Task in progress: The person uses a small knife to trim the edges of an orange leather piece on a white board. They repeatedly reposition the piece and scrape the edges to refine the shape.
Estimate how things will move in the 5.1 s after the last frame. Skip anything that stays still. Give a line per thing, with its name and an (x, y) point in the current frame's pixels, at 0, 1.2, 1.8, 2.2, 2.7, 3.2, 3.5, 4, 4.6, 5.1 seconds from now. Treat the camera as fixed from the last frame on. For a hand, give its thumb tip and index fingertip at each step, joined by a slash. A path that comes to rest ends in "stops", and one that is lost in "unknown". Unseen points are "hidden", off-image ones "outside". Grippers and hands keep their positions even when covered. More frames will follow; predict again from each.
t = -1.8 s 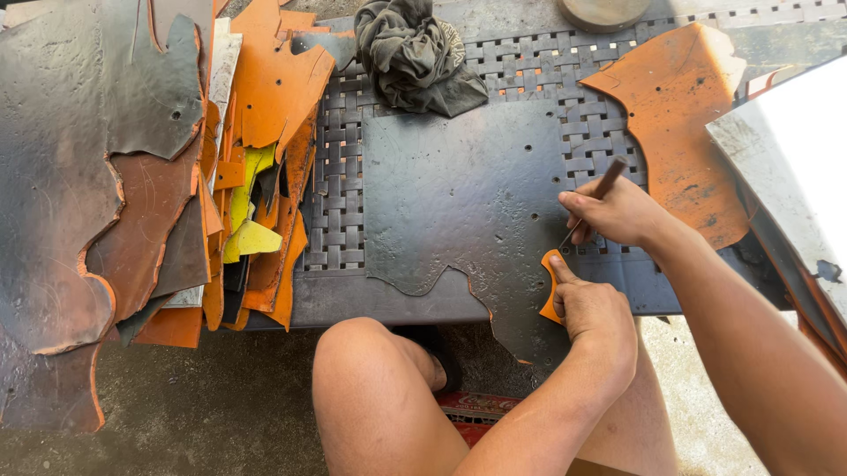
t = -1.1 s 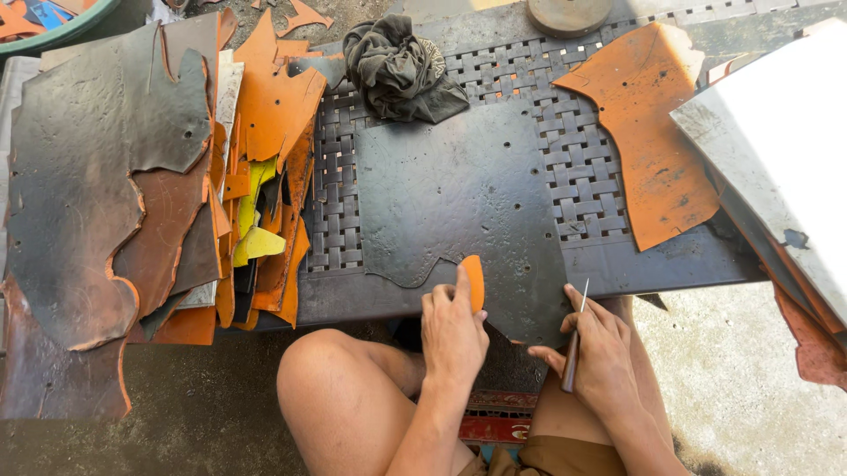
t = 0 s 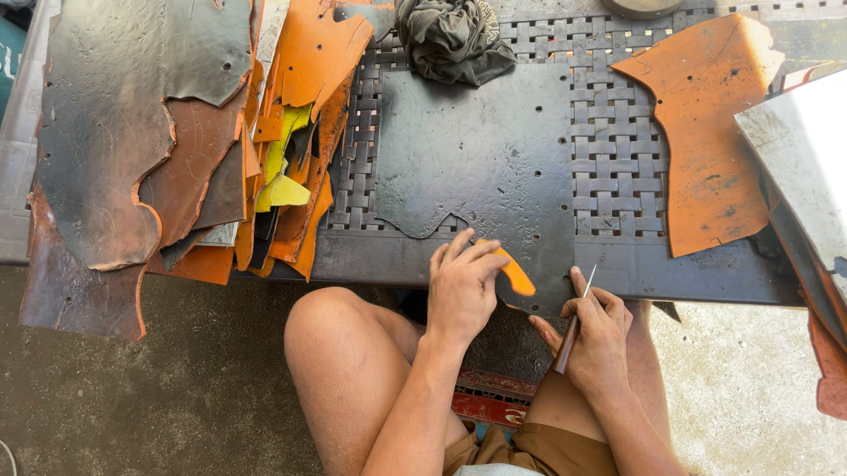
small curved orange template piece: (513, 271) (513, 265) (514, 266) (507, 249) (511, 263) (512, 265) stops
wooden-handled pointed knife tool: (573, 325) (554, 292) (559, 293) (572, 290) (562, 293) (562, 291) (563, 291) stops
left hand: (491, 270)/(502, 258) (521, 294)/(508, 263) (520, 281)/(482, 242) (501, 274)/(500, 265) (511, 291)/(496, 251) (515, 293)/(503, 265) (517, 297)/(505, 269) (509, 290)/(507, 268) (515, 298)/(508, 265) (511, 300)/(509, 265)
right hand: (534, 326)/(573, 274) (524, 314)/(544, 289) (523, 314)/(550, 289) (525, 300)/(561, 287) (525, 308)/(554, 292) (527, 302)/(554, 293) (530, 304)/(556, 293) (530, 309)/(558, 293) (534, 299)/(559, 292) (533, 302)/(560, 293)

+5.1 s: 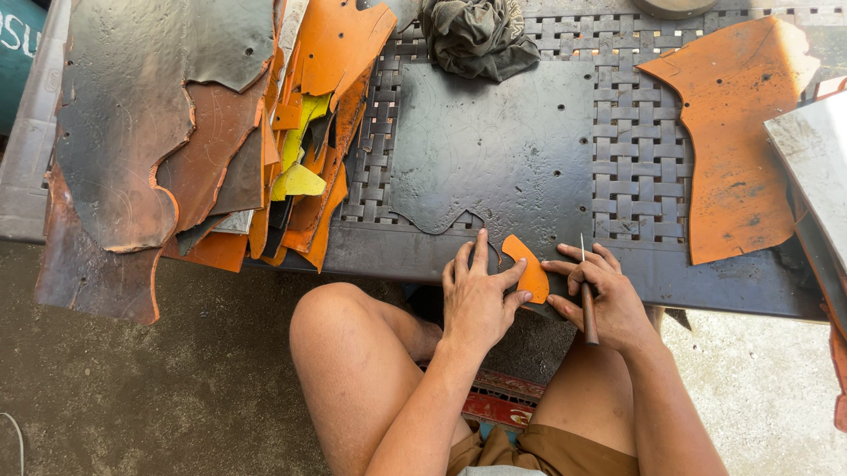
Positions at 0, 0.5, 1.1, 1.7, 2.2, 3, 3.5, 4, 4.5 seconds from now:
small curved orange template piece: (528, 268) (533, 265) (534, 266) (535, 266) (543, 282) (533, 261) stops
wooden-handled pointed knife tool: (586, 294) (583, 227) (571, 230) (603, 345) (578, 332) (585, 308) (583, 308) (584, 308) (573, 218)
left hand: (526, 297)/(525, 262) (516, 291)/(522, 264) (519, 282)/(515, 247) (520, 282)/(520, 265) (527, 272)/(525, 270) (537, 289)/(520, 264) (537, 289)/(523, 259) (537, 288)/(524, 259) (520, 288)/(522, 256)
right hand: (548, 301)/(577, 293) (563, 210)/(544, 227) (540, 217)/(531, 232) (574, 313)/(557, 321) (546, 307)/(534, 307) (547, 299)/(562, 286) (546, 299)/(559, 287) (548, 300)/(561, 290) (537, 207)/(538, 227)

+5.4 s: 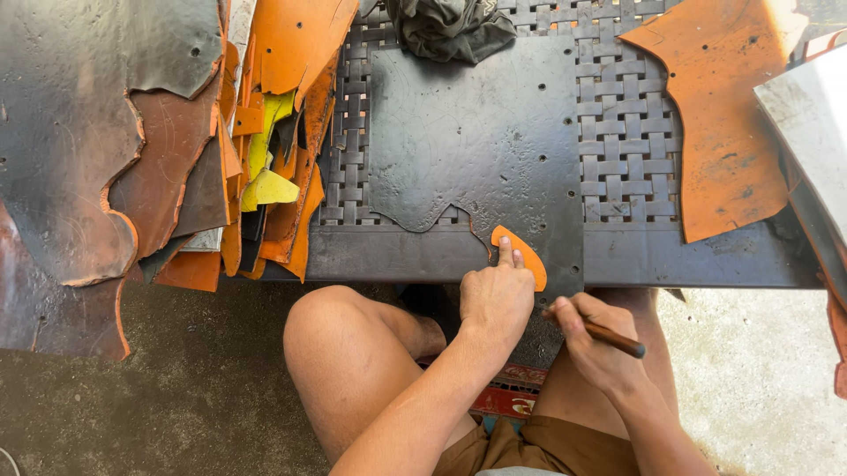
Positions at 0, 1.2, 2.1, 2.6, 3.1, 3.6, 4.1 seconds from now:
small curved orange template piece: (525, 257) (509, 264) (523, 279) (517, 273) (519, 277) (511, 267) (502, 298)
wooden-handled pointed knife tool: (593, 331) (617, 246) (487, 234) (489, 203) (479, 204) (553, 173) (632, 256)
left hand: (509, 286)/(509, 254) (554, 283)/(547, 284) (556, 293)/(545, 290) (550, 288)/(537, 284) (551, 291)/(530, 283) (551, 290)/(544, 286) (532, 325)/(505, 311)
right hand: (562, 298)/(556, 310) (565, 223)/(560, 236) (478, 257)/(494, 255) (461, 218)/(479, 224) (453, 220)/(479, 230) (517, 171)/(527, 194) (613, 229)/(614, 227)

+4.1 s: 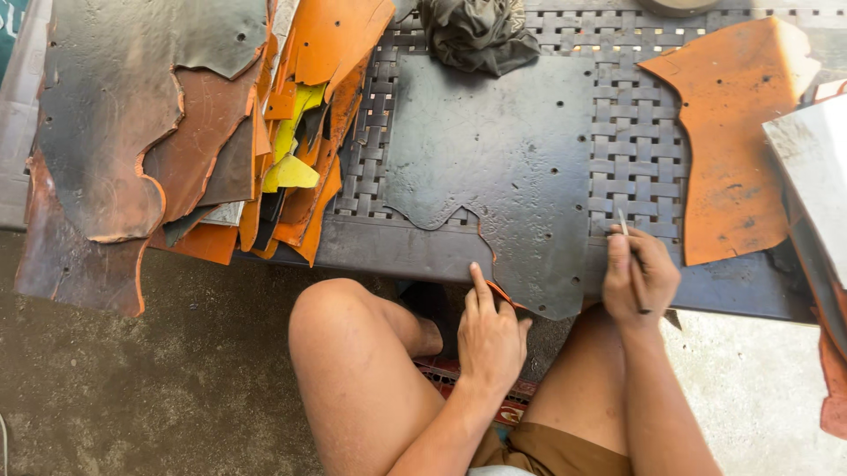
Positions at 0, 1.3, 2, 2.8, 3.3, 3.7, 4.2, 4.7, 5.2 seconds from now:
small curved orange template piece: (503, 294) (520, 302) (650, 270) (635, 271) (634, 270) (626, 275) (641, 264) (644, 273) (644, 273)
wooden-handled pointed knife tool: (633, 264) (634, 295) (697, 283) (670, 286) (673, 282) (662, 286) (673, 282) (836, 243) (829, 218)
dark gray sheet with holes and a wavy cut edge: (495, 156) (495, 156) (507, 170) (526, 236) (216, 77) (134, 42) (134, 65) stops
white rectangular board: (815, 172) (815, 172) (815, 172) (815, 172) (815, 172) (815, 172) (815, 172) outside outside
left hand: (529, 322)/(504, 306) (505, 281)/(491, 246) (555, 295)/(561, 327) (486, 406)/(493, 342) (143, 243)/(156, 183) outside/(21, 180) (440, 230)/(420, 184) (532, 280)/(521, 245) (485, 275)/(474, 240)
right hand: (617, 237)/(619, 235) (609, 273)/(605, 262) (675, 252)/(682, 245) (656, 264)/(657, 269) (657, 266)/(658, 265) (649, 267)/(649, 270) (655, 261)/(663, 253) (796, 230)/outside (828, 218)/outside

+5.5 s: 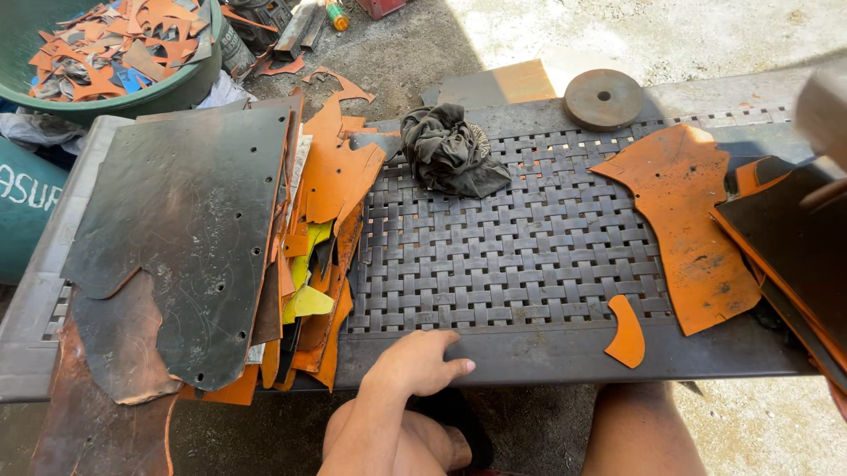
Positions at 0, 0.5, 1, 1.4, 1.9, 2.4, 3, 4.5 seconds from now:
small curved orange template piece: (627, 332) (627, 332) (627, 332) (621, 322) (642, 354) (647, 356) (661, 355) (752, 389)
wooden-handled pointed knife tool: (823, 194) (683, 330) (609, 387) (626, 350) (652, 359) (657, 364) (671, 371) (782, 400)
white rectangular board: (823, 112) (570, 271) (534, 291) (535, 288) (539, 295) (539, 311) (480, 332) (523, 330)
left hand: (469, 367)/(455, 338) (394, 302)/(405, 308) (418, 329)/(407, 313) (452, 327)/(425, 290) (452, 334)/(427, 294) (519, 397)/(534, 356) (410, 397)/(427, 387) (557, 437)/(553, 393)
right hand: (785, 241)/(793, 231) (676, 317)/(661, 286) (609, 378)/(598, 349) (608, 343)/(638, 317) (631, 351)/(651, 329) (636, 350)/(652, 332) (651, 352)/(665, 336) (754, 372)/(767, 360)

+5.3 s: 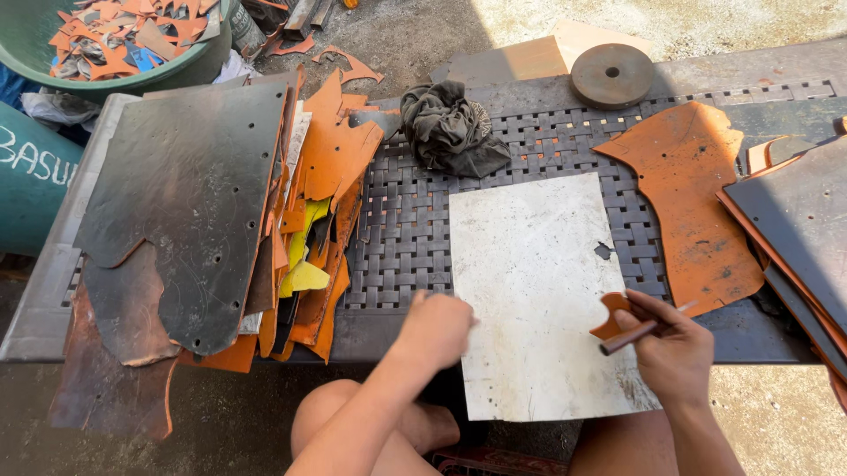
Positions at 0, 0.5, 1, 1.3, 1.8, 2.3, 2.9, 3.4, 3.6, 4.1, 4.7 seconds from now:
small curved orange template piece: (614, 315) (500, 279) (472, 241) (468, 239) (452, 230) stops
wooden-handled pointed knife tool: (642, 331) (546, 284) (496, 263) (482, 260) (477, 242) (476, 253) stops
white rectangular board: (545, 296) (523, 291) stops
left hand: (473, 328)/(462, 329) (498, 308)/(493, 260) (465, 262)/(455, 247) (445, 245)/(436, 225) (449, 242)/(452, 218) (452, 246)/(457, 217) (448, 243)/(461, 220) (446, 241)/(460, 218) (447, 242)/(459, 219) (436, 237)/(460, 220) (442, 239)/(456, 213)
right hand: (619, 312)/(624, 293) (530, 281)/(534, 260) (482, 264)/(483, 230) (470, 258)/(480, 238) (463, 238)/(470, 229) (454, 258)/(463, 235) stops

